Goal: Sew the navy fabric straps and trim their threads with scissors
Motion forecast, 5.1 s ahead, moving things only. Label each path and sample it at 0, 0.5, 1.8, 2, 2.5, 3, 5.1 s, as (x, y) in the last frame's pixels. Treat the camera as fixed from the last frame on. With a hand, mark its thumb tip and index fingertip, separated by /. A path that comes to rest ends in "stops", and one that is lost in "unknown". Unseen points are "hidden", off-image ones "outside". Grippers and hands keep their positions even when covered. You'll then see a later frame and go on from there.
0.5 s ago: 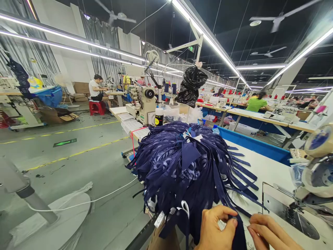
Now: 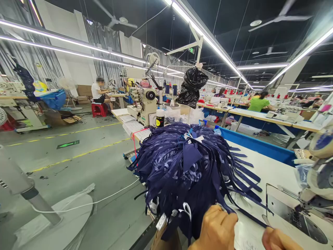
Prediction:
navy fabric strap with white label: (239, 225) (236, 214) (264, 190) (261, 186) (272, 182) (268, 185) hidden
large bundle of navy fabric pieces: (188, 170) (188, 170) (188, 170) (188, 170) (188, 170) (188, 170) (197, 165)
left hand: (231, 220)/(239, 223) (235, 199)/(234, 196) (257, 198)/(247, 201) (253, 195)/(244, 197) (258, 190)/(248, 190) (256, 188)/(249, 189) unknown

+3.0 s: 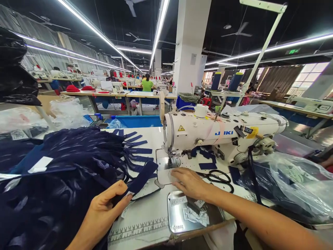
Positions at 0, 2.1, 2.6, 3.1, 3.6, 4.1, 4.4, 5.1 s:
navy fabric strap with white label: (142, 178) hidden hidden (173, 181) (177, 172) (169, 173) (169, 171) (166, 173)
large bundle of navy fabric pieces: (47, 187) (69, 214) (45, 215) (88, 171) stops
right hand: (173, 186)/(170, 179) (131, 167)/(130, 166) (140, 171)/(136, 163) unknown

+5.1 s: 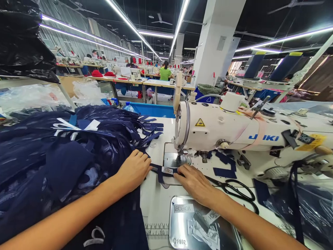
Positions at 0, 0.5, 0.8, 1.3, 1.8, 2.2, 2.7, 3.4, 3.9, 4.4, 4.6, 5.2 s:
navy fabric strap with white label: (172, 171) (176, 168) (180, 167) (179, 165) (179, 163) (179, 163) (178, 161) (178, 161) (178, 160) (178, 156) (172, 152) (166, 148)
left hand: (153, 165)/(149, 167) (168, 159)/(167, 166) (174, 170)/(176, 161) (173, 175)/(178, 169) (172, 173)/(176, 167) (173, 171)/(177, 164) (173, 169)/(177, 162) (172, 168)/(177, 161) (173, 164)/(177, 157) (173, 162)/(175, 155) (171, 160)/(172, 152) (159, 152)/(160, 155)
right hand: (181, 179)/(177, 180) (185, 174)/(182, 175) (187, 174)/(181, 172) (186, 173)/(181, 172) (186, 172)/(180, 170) (187, 171)/(180, 169) (187, 170)/(180, 165) (186, 168)/(179, 163) (185, 168)/(180, 161) (187, 165)/(185, 159) (189, 163)/(188, 160) (200, 165)/(200, 166)

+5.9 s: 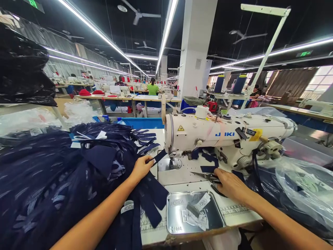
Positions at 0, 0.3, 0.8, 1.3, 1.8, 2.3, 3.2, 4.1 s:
black-handled scissors: (211, 177) (189, 173) (183, 174) (206, 178) (212, 179) stops
navy fabric strap with white label: (159, 156) (160, 158) (160, 159) (154, 187) (154, 191) (156, 196) (152, 193) (149, 189)
left hand: (155, 161)/(156, 164) (155, 163)/(156, 166) (154, 164)/(156, 166) (142, 177)/(145, 182) (140, 179)/(143, 186) (144, 184)/(152, 184) (146, 184)/(147, 186) (139, 181)/(141, 188)
right hand: (222, 183)/(216, 180) (194, 178)/(197, 174) (186, 177)/(189, 176) (210, 181)/(213, 183) (215, 181)/(217, 182) (149, 191)/(156, 193) (152, 189)/(155, 191) (148, 187)/(152, 192)

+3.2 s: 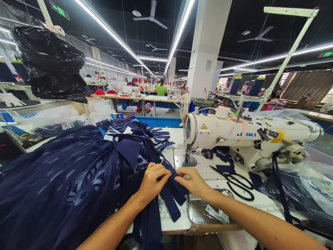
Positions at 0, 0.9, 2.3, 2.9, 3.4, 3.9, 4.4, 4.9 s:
navy fabric strap with white label: (176, 182) (173, 179) (173, 178) (173, 181) (183, 178) (167, 149) (170, 152) (182, 160)
left hand: (170, 174)/(171, 176) (163, 171)/(166, 177) (168, 172)/(166, 178) (164, 174)/(161, 183) (171, 172)/(176, 165) (170, 159)/(168, 163) (170, 161)/(169, 163) (178, 163)/(179, 162)
right hand: (175, 178)/(178, 181) (172, 177)/(176, 182) (170, 175)/(172, 179) (171, 175)/(177, 180) (181, 172)/(180, 175) (182, 182)/(177, 172) (171, 200)/(170, 185) (180, 203)/(179, 199)

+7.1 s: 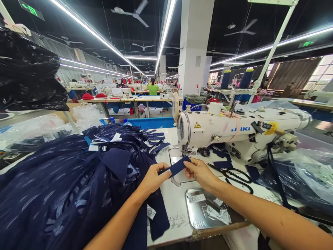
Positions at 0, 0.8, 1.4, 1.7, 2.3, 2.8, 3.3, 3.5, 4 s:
navy fabric strap with white label: (177, 167) (183, 164) (165, 174) (152, 173) (153, 181) (160, 197) (162, 196) stops
small grey label: (213, 205) (213, 205) (206, 194) (203, 188) (172, 180) (173, 189) (171, 176) (169, 179) (168, 179)
left hand: (173, 172)/(170, 176) (174, 171)/(174, 171) (165, 178)/(162, 180) (165, 178)/(161, 186) (164, 187)/(167, 178) (163, 184)/(167, 184) (167, 185)/(168, 187) stops
right hand: (183, 161)/(185, 168) (219, 173)/(221, 178) (219, 207)/(220, 208) (206, 193)/(214, 199) (173, 187)/(170, 188) (177, 192)/(181, 198) (171, 183)/(167, 175) (170, 182)/(164, 177) (168, 182)/(163, 177)

